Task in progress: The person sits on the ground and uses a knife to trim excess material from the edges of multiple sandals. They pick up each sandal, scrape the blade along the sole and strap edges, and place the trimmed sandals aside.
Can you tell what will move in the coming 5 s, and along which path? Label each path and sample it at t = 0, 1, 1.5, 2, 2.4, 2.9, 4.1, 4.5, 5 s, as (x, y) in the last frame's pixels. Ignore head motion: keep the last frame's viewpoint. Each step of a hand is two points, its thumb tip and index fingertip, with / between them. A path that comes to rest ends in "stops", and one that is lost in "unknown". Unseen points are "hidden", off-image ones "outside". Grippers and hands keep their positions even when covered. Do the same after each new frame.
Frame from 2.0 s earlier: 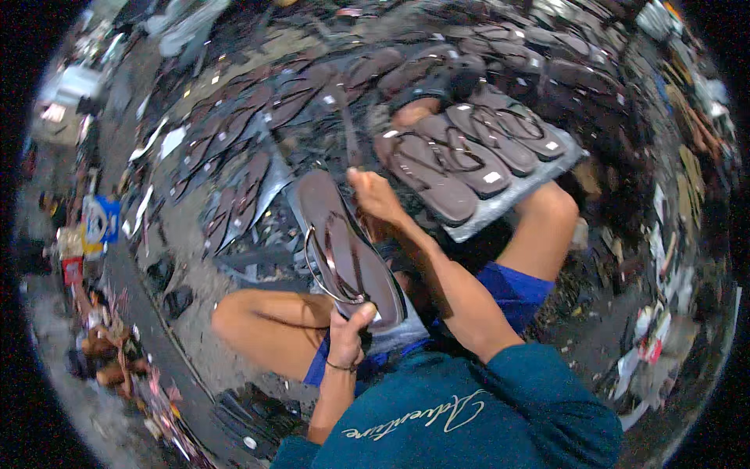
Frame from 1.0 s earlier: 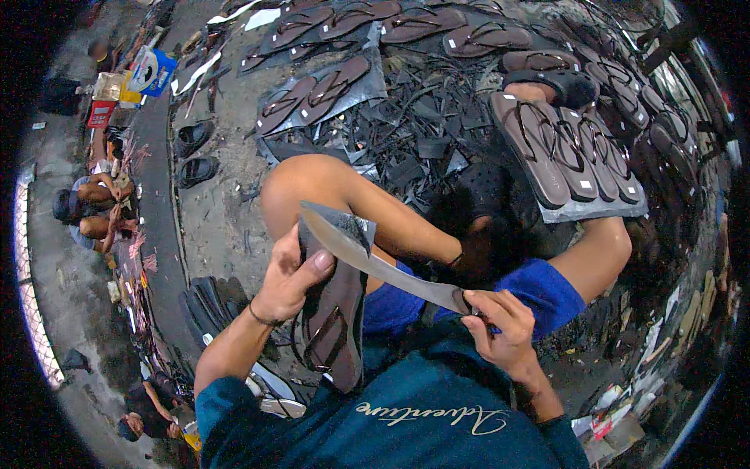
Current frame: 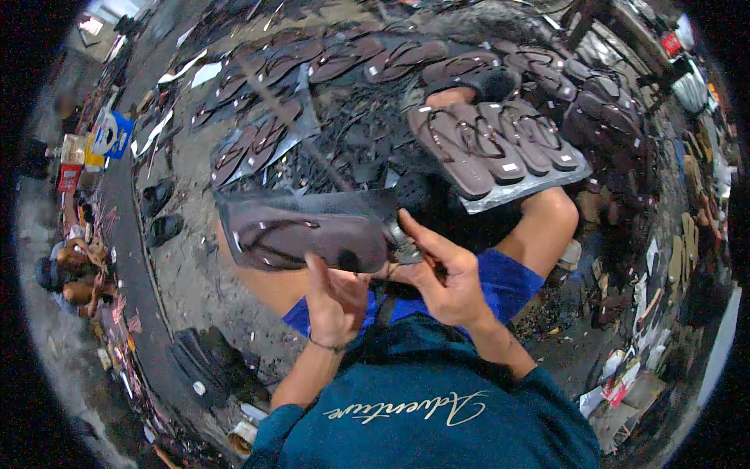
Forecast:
long knife with orange handle: (340, 182) (418, 194) (379, 281) (332, 233) (303, 167) (361, 181) (315, 252) (357, 327) (317, 295)
brown flip-flop sandal: (307, 237) (306, 188) (315, 234) (311, 236) (302, 239) (357, 282) (278, 287) (314, 347) (319, 339)
left hand: (312, 253)/(335, 239) (306, 178)/(327, 176) (315, 244)/(330, 236) (308, 239)/(335, 250) (295, 253)/(328, 265) (374, 322)/(356, 287) (267, 261)/(261, 224) (315, 332)/(315, 309) (348, 344)/(337, 297)
right hand: (401, 264)/(402, 212) (447, 266)/(458, 239) (425, 320)/(425, 301) (368, 268)/(371, 252) (328, 187)/(326, 176) (368, 251)/(378, 248) (383, 284)/(376, 266) (431, 343)/(425, 318) (372, 316)/(351, 256)

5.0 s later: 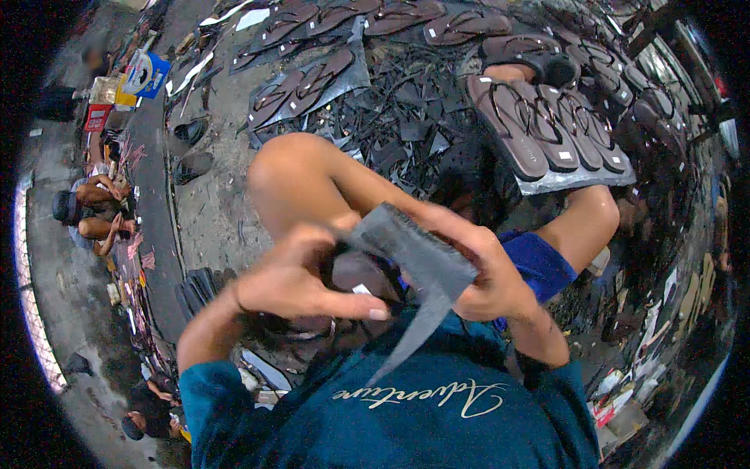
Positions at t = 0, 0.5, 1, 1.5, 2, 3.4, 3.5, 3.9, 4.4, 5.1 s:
long knife with orange handle: (357, 244) (414, 194) (396, 257) (372, 253) (334, 204) (490, 178) (489, 173) (489, 159) (478, 124) (466, 90)
brown flip-flop sandal: (349, 293) (360, 195) (346, 230) (336, 234) (333, 236) hidden hidden hidden hidden hidden
brown flip-flop sandal: (507, 127) (507, 127) (507, 127) (507, 127) (507, 127) (468, 101) (469, 104) (474, 116) (481, 125) (467, 134)
left hand: (382, 304)/(377, 251) (349, 193)/(374, 180) (346, 243)/(349, 230) (322, 252)/(341, 246) (315, 249)/(349, 254) (468, 103)/(469, 122) (466, 108)/(469, 125) (476, 125)/(475, 136) (481, 133)/(491, 142) (456, 146)/(472, 158)
right hand: (413, 278)/(403, 208) (446, 253)/(462, 196) (435, 305)/(436, 284) (421, 288)/(419, 274) (379, 236)/(377, 214) (480, 225)/(487, 222) (481, 213)/(487, 212) (482, 187)/(483, 193) (473, 179)/(479, 172) (475, 112)/(483, 119)

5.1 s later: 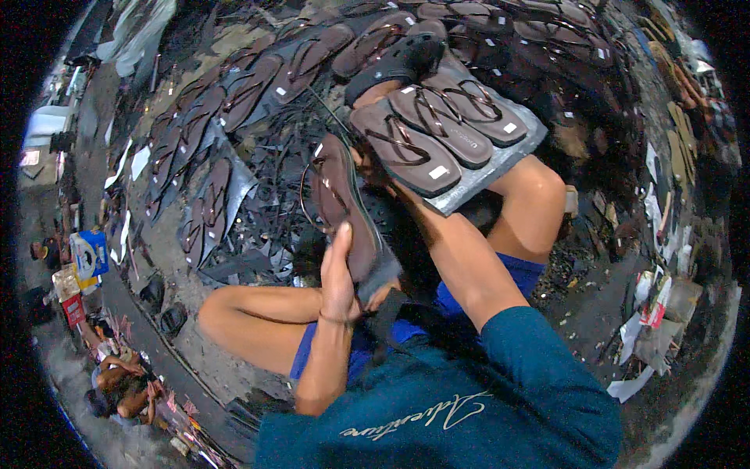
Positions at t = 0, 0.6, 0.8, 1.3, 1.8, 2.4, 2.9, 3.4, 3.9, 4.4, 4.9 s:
long knife with orange handle: (342, 124) (340, 350) (331, 351) (265, 298) (269, 248) (319, 349) (244, 254) (379, 372) (330, 401) (267, 335) (386, 322)
brown flip-flop sandal: (346, 209) (275, 326) (281, 330) (273, 340) (297, 339) (296, 384) (243, 376) (288, 423) (317, 431) (249, 409) (270, 345)
left hand: (344, 224)/(370, 219) (279, 348)/(315, 336) (284, 353)/(317, 342) (278, 346)/(310, 340) (232, 302)/(239, 285) (224, 350)/(237, 327) (187, 337)/(179, 312) (297, 408)/(269, 359) (349, 428)/(330, 399) outside/(307, 458) (257, 316)/(275, 288)
right hand: (362, 141)/(375, 141) (406, 361)/(393, 345) (397, 364)/(383, 345) (324, 309)/(307, 290) (317, 315)/(310, 280) (381, 359)/(368, 344) (284, 275)/(274, 256) (454, 367)/(437, 349) (402, 397)/(380, 380) (342, 380)/(307, 338) (446, 346)/(443, 326)

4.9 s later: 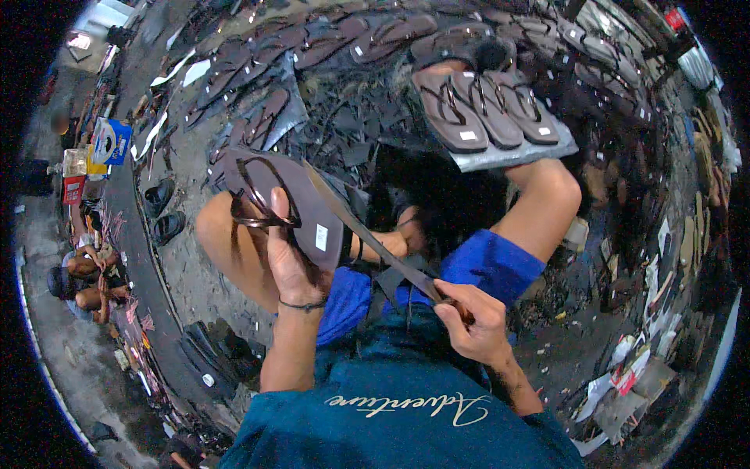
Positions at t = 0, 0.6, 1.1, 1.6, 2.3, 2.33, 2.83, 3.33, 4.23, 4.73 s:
long knife with orange handle: (390, 258) (364, 247) (341, 237) (319, 301) (325, 259) (334, 273) (316, 280) (324, 282) (337, 285) (355, 236)
brown flip-flop sandal: (285, 211) (317, 258) (296, 282) (307, 295) (261, 302) (266, 307) (279, 318) (276, 256) (281, 252) (308, 215)
left hand: (278, 196)/(304, 183) (324, 281)/(328, 259) (223, 197)/(253, 190) (241, 212)/(280, 228) (217, 234)/(245, 231) (223, 242)/(246, 234) (268, 284)/(273, 261) (290, 334)/(275, 306) (285, 268)/(306, 257) (307, 249)/(324, 237)
right hand: (438, 302)/(442, 279) (371, 243)/(373, 231) (390, 284)/(388, 254) (382, 329)/(380, 300) (390, 291)/(387, 265) (393, 302)/(389, 277) (395, 300)/(386, 268) (324, 254)/(309, 188) (390, 326)/(393, 302) (365, 271)/(367, 253)

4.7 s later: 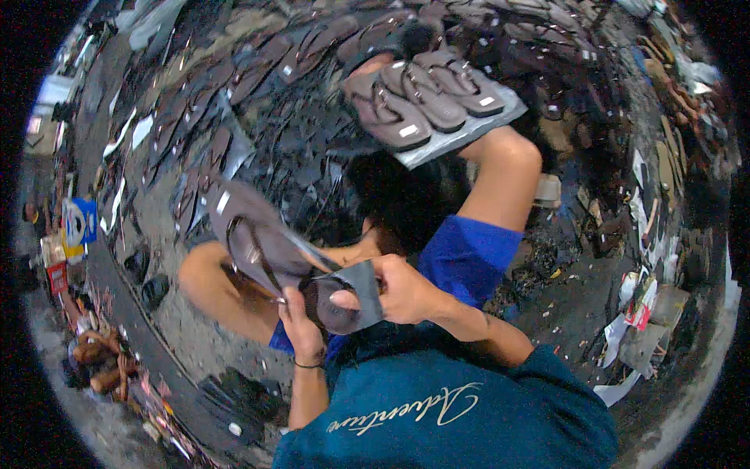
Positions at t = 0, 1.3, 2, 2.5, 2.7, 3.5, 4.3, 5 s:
long knife with orange handle: (322, 260) (389, 141) (361, 71) (500, 195) (556, 217) (317, 303) (211, 272) (342, 336)
brown flip-flop sandal: (272, 252) hidden hidden (439, 60) stops
brown flip-flop sandal: (388, 113) (360, 109) (202, 154) (321, 280) (310, 284) (278, 333) (269, 345) (277, 369)
left hand: (282, 283)/(296, 266) (355, 126)/(364, 132) (222, 262)/(187, 235) (243, 252)/(230, 231) (256, 247)/(260, 241) (212, 283)/(231, 267) (226, 306)/(235, 284) (280, 355)/(273, 318)
right hand: (341, 291)/(339, 273) (388, 178)/(399, 170) (386, 133)/(371, 130) (500, 221)/(493, 226) (541, 246)/(547, 240) (389, 332)/(378, 308) (271, 278)/(259, 254) (415, 339)/(403, 315)

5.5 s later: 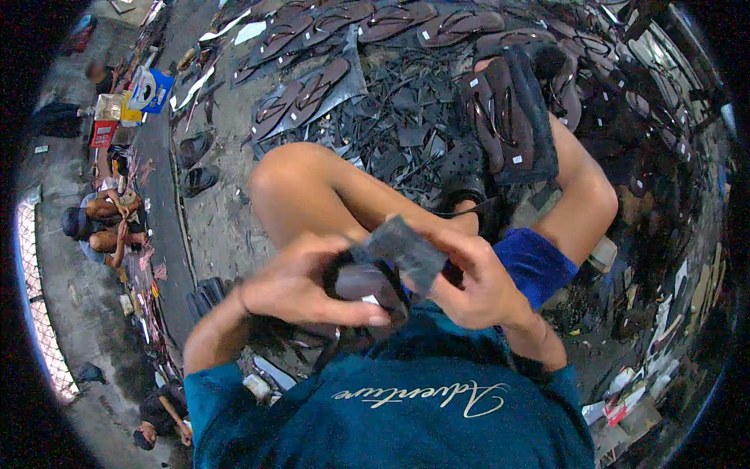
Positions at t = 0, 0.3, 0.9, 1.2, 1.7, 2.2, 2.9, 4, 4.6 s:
long knife with orange handle: (402, 213) (402, 154) (428, 259) (375, 222) (356, 215) (377, 99) (371, 265) (404, 170) (411, 240)
brown flip-flop sandal: (361, 299) (333, 233) (352, 203) (350, 225) (344, 225) (353, 253) (329, 281) (339, 196) (359, 211)
left hand: (381, 315)/(375, 255) (345, 302)/(364, 268) (345, 203)/(361, 192) (339, 237)/(358, 228) (324, 235)/(350, 237) (359, 279)/(357, 256) (293, 220)/(311, 205) (340, 206)/(370, 187) (358, 211)/(378, 205)
right hand: (411, 275)/(397, 230) (419, 252)/(415, 229) (466, 309)/(474, 286) (419, 271)/(415, 242) (402, 251)/(399, 231) (379, 134)/(379, 143) (427, 297)/(429, 271) (427, 223)/(417, 177) (449, 291)/(453, 265)

